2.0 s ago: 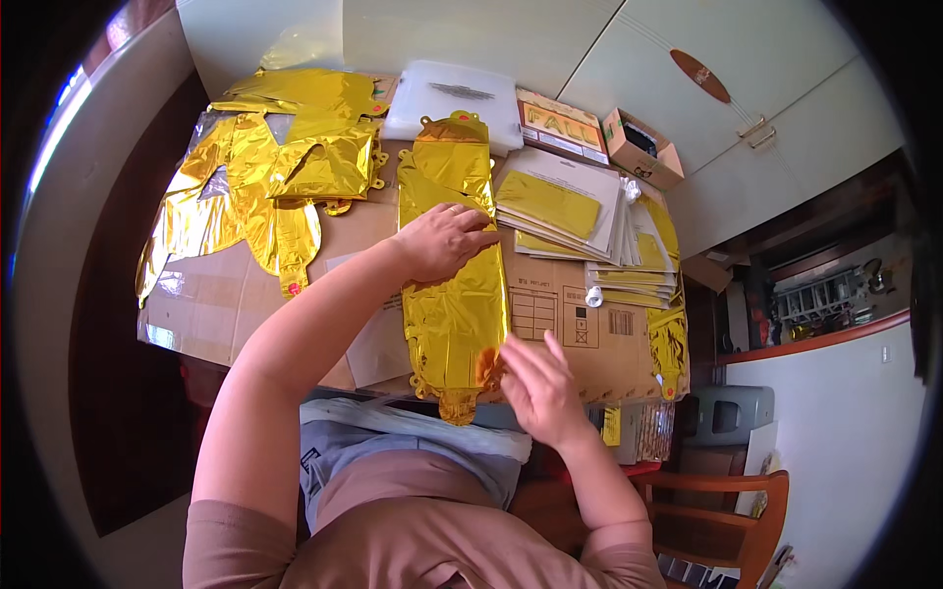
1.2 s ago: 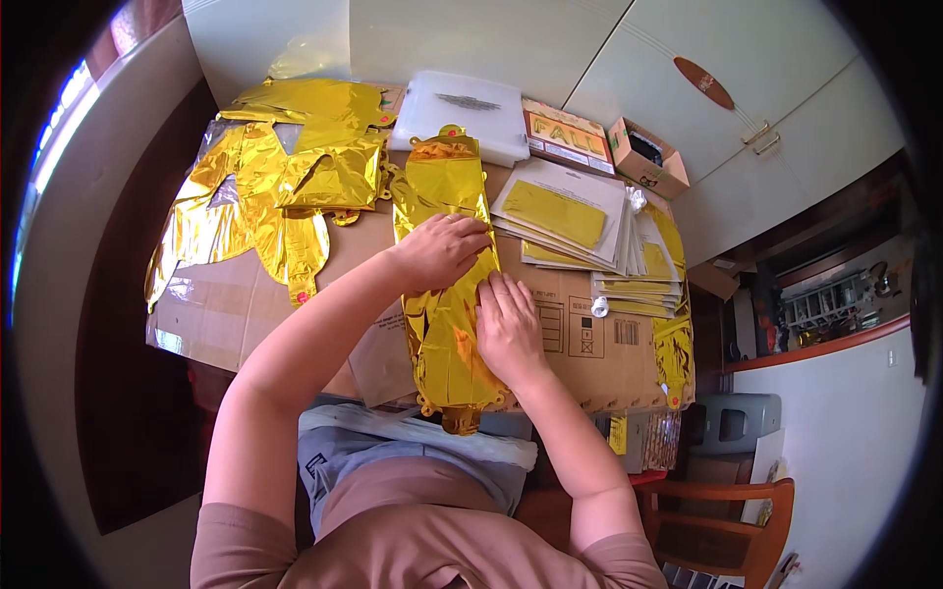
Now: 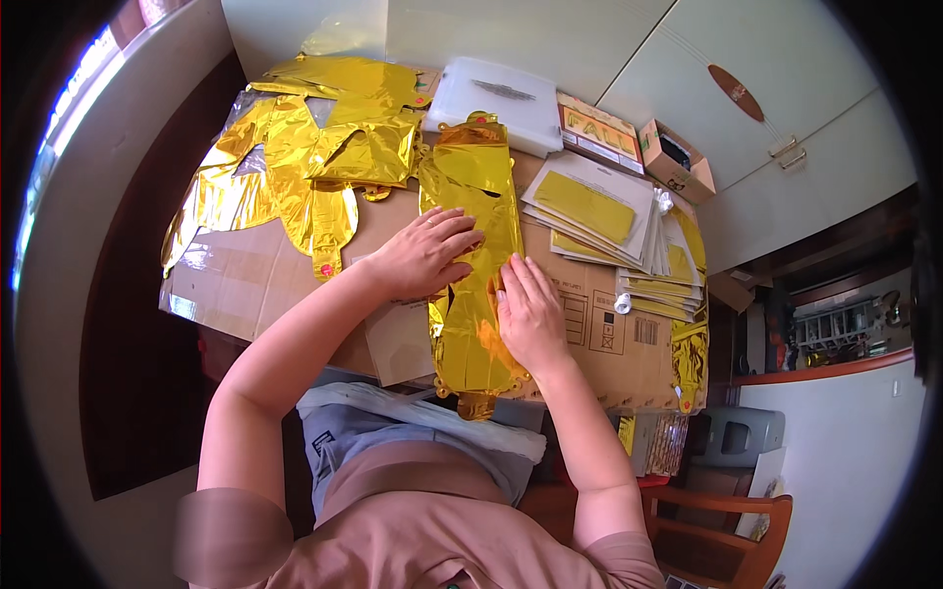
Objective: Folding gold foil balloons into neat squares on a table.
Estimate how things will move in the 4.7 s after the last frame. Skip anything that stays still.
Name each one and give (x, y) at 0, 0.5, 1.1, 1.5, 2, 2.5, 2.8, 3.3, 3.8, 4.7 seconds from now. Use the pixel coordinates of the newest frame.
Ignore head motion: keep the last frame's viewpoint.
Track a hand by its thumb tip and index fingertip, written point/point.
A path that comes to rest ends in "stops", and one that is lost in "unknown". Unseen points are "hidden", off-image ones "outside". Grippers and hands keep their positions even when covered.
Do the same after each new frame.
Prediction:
left hand: (466, 271)/(478, 232) (506, 259)/(520, 238) (507, 230)/(515, 202) (506, 231)/(513, 198) (505, 232)/(514, 198) (509, 210)/(517, 176) (508, 212)/(508, 173) (502, 216)/(500, 173) unknown

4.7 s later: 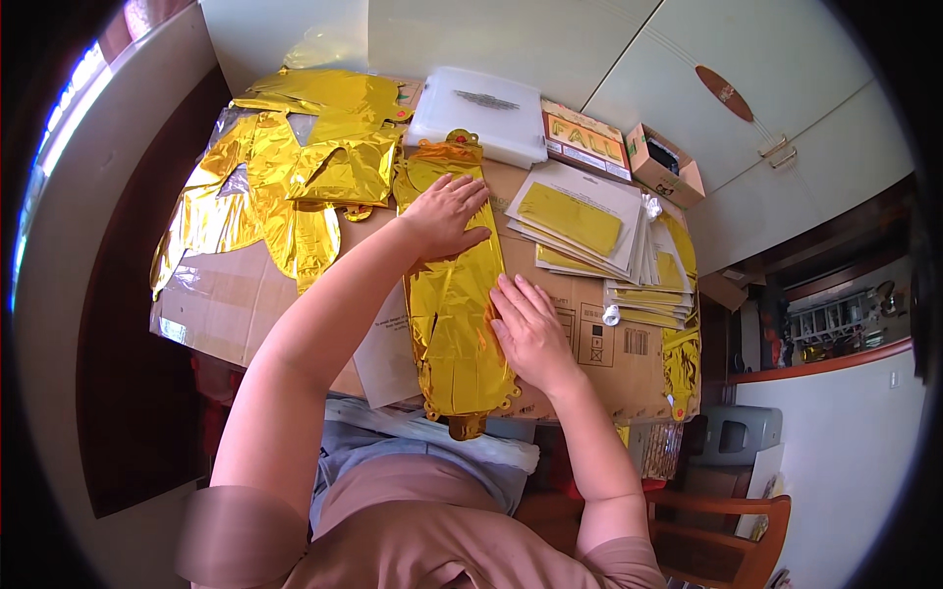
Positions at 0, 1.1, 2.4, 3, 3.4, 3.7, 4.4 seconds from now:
left hand: (486, 233)/(483, 187) (486, 233)/(482, 187) (452, 300)/(460, 285) (429, 307)/(437, 292) (438, 307)/(446, 291) (449, 318)/(464, 303) (458, 313)/(471, 300)
right hand: (497, 321)/(496, 292) (511, 315)/(507, 289) (492, 297)/(487, 278) (491, 291)/(486, 279) (489, 291)/(487, 280) (490, 292)/(486, 278) (501, 298)/(494, 280)

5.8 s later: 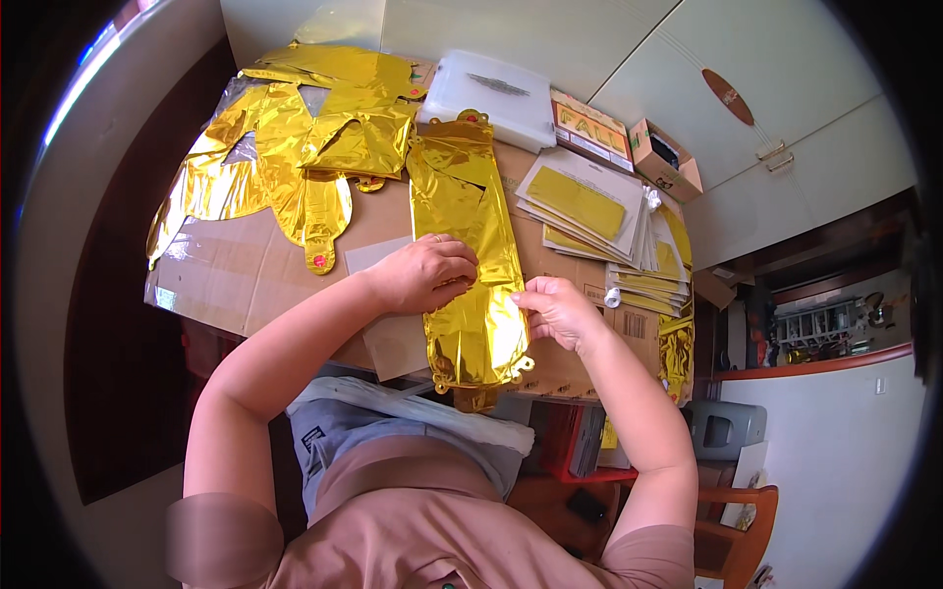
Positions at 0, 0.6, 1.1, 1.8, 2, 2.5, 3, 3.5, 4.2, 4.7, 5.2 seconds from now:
gold foil balloon: (470, 256) (470, 258) (467, 256) (466, 255) (468, 254) (467, 255) (466, 249) (465, 232) (464, 218) stops
left hand: (465, 290)/(473, 279) (463, 287)/(472, 278) (461, 288)/(470, 277) (462, 288)/(470, 277) (462, 288)/(465, 278) (460, 290)/(462, 280) (461, 285)/(462, 278) (418, 316)/(452, 273) (426, 277)/(411, 227) (426, 271)/(414, 209) (466, 279)/(482, 252)
right hand: (510, 294)/(511, 296) (533, 312)/(528, 301) (530, 293)/(535, 272) (524, 292)/(515, 282) (524, 291)/(515, 280) (524, 287)/(516, 280) (525, 285)/(519, 282) (523, 281)/(511, 281) (510, 281)/(522, 278) stops

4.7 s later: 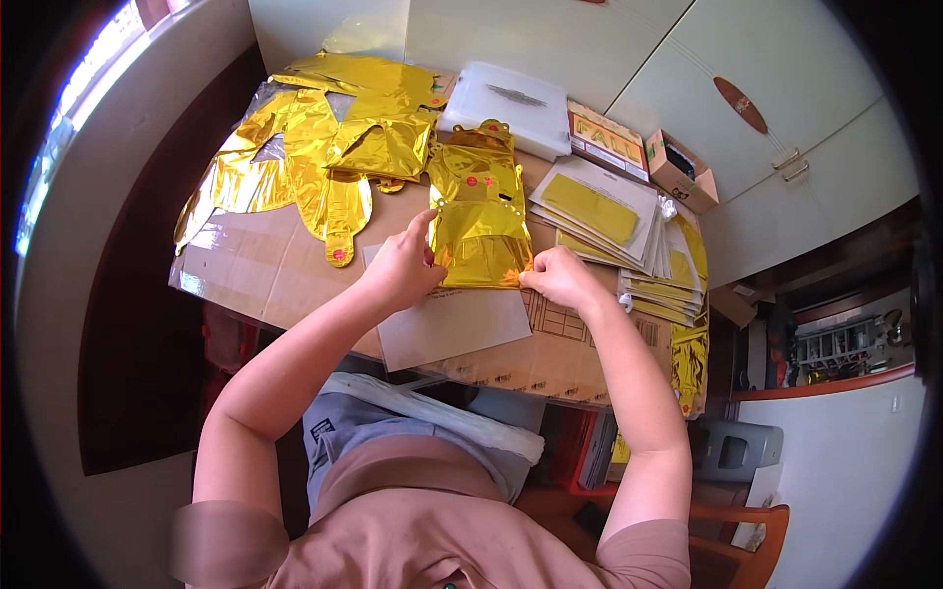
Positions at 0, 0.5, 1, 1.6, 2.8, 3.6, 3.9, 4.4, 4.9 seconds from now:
left hand: (441, 270)/(432, 212) (478, 278)/(494, 253) (484, 285)/(502, 255) (498, 322)/(521, 265) (489, 330)/(515, 279) (488, 330)/(511, 279) (490, 331)/(510, 279) (492, 320)/(510, 274) (490, 266)/(492, 220)
right hand: (520, 278)/(537, 285) (521, 280)/(536, 283) (521, 281)/(536, 283) (522, 281)/(536, 285) (533, 289)/(544, 289) (495, 248)/(512, 207) (495, 255)/(510, 208) (505, 262)/(511, 220) (502, 268)/(510, 221)

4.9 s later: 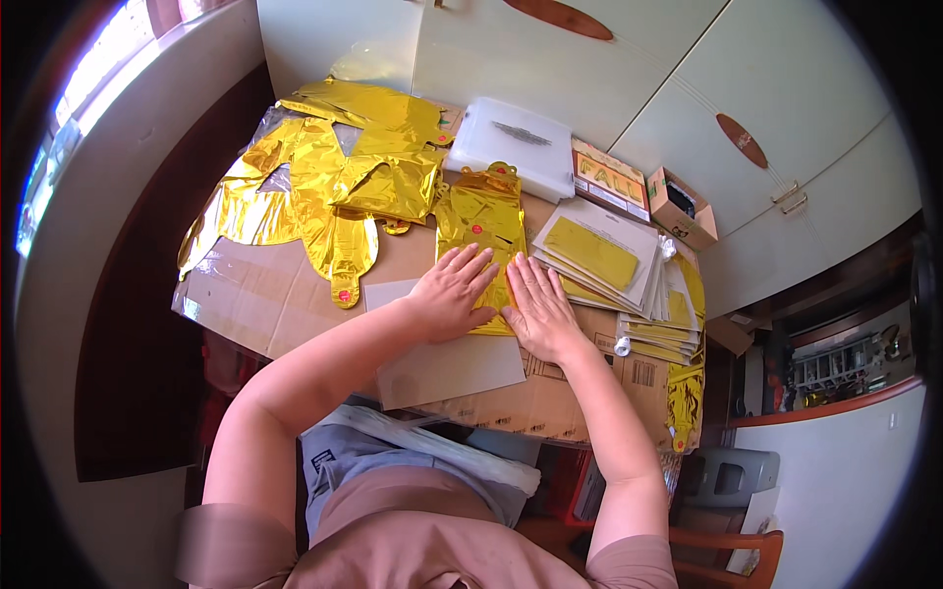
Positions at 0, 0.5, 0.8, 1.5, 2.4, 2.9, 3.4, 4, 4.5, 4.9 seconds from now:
right hand: (503, 310)/(513, 263) (535, 235)/(538, 209) (509, 180)/(509, 149) (507, 211)/(507, 201) (501, 198)/(503, 203) (503, 207)/(503, 196) (503, 210)/(503, 196) (521, 211)/(520, 203) (524, 215)/(524, 203) (504, 203)/(504, 194)

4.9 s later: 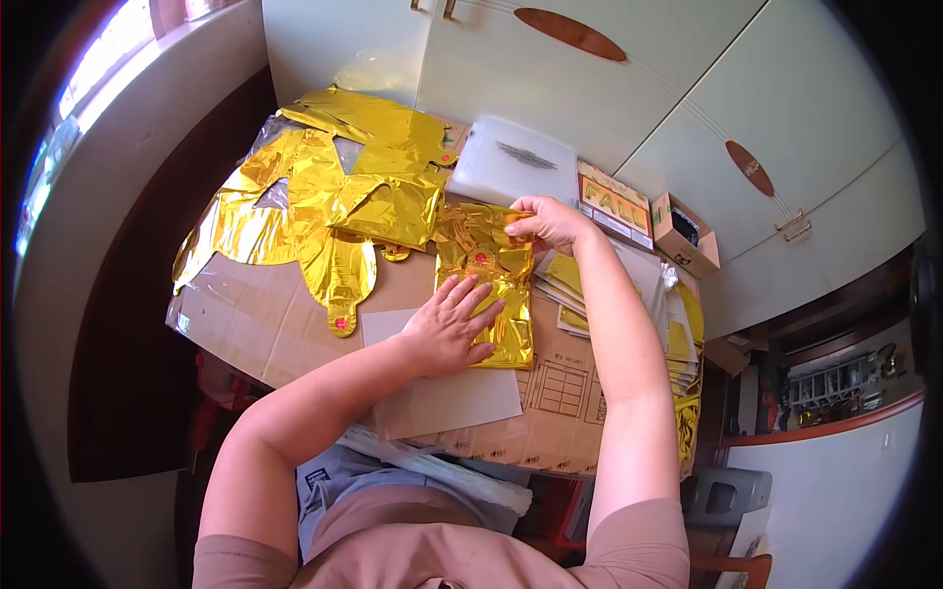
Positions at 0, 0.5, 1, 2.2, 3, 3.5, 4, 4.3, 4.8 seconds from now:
gold foil balloon: (485, 286) (483, 288) (485, 295) (487, 317) (483, 320) (482, 320) (482, 315) (482, 314) (483, 307)
left hand: (491, 348)/(499, 299) (490, 348)/(499, 299) (489, 347)/(494, 297) (470, 334)/(486, 312) (462, 346)/(482, 298) (454, 370)/(475, 303) (450, 367)/(476, 300) (449, 361)/(473, 303) (457, 352)/(472, 302)
right hand: (505, 229)/(506, 219) (503, 236)/(497, 228) (516, 248)/(513, 239) (519, 336)/(510, 320) (514, 337)/(503, 323) (515, 373)/(510, 341) (508, 356)/(505, 338) (507, 357)/(508, 335) (505, 347)/(501, 325)

